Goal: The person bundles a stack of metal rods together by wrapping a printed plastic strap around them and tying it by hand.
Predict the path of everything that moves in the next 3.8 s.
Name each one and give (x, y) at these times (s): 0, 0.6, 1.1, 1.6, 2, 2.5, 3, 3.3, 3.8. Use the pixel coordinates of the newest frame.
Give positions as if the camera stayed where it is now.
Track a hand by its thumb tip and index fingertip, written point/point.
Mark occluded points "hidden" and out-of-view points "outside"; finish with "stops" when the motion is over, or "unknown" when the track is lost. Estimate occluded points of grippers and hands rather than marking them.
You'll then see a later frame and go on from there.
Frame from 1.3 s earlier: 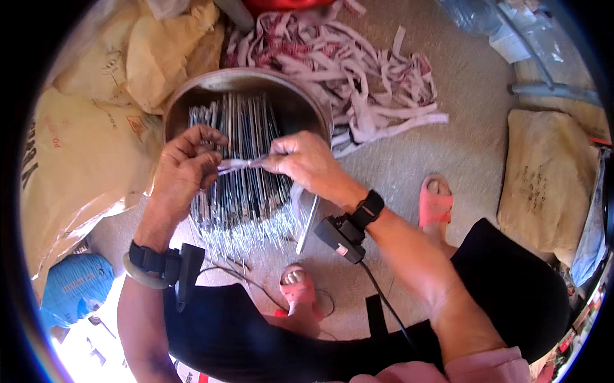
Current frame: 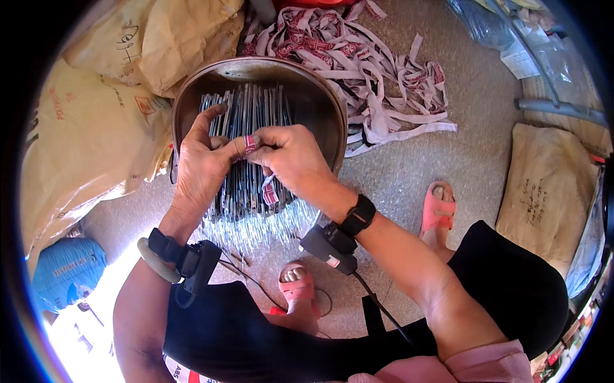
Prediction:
white strap with red print: (257, 153) (246, 152) (263, 161) (274, 152) (270, 182) (272, 177) (279, 147) (272, 147) (274, 145)
left hand: (248, 140)/(226, 115) (235, 143)/(235, 114) (241, 136)/(239, 91) (255, 161)/(260, 128) (257, 159)/(256, 150) (255, 154)/(252, 146) (258, 149)/(251, 149) (263, 153)/(261, 148) (257, 154)/(260, 152)
right hand: (249, 151)/(247, 151) (247, 158)/(259, 143) (252, 153)/(255, 152) (265, 153)/(266, 145) (275, 172)/(269, 161) (277, 164)/(270, 158) (268, 139)/(273, 137) (277, 141)/(282, 129) (279, 175)/(282, 158)

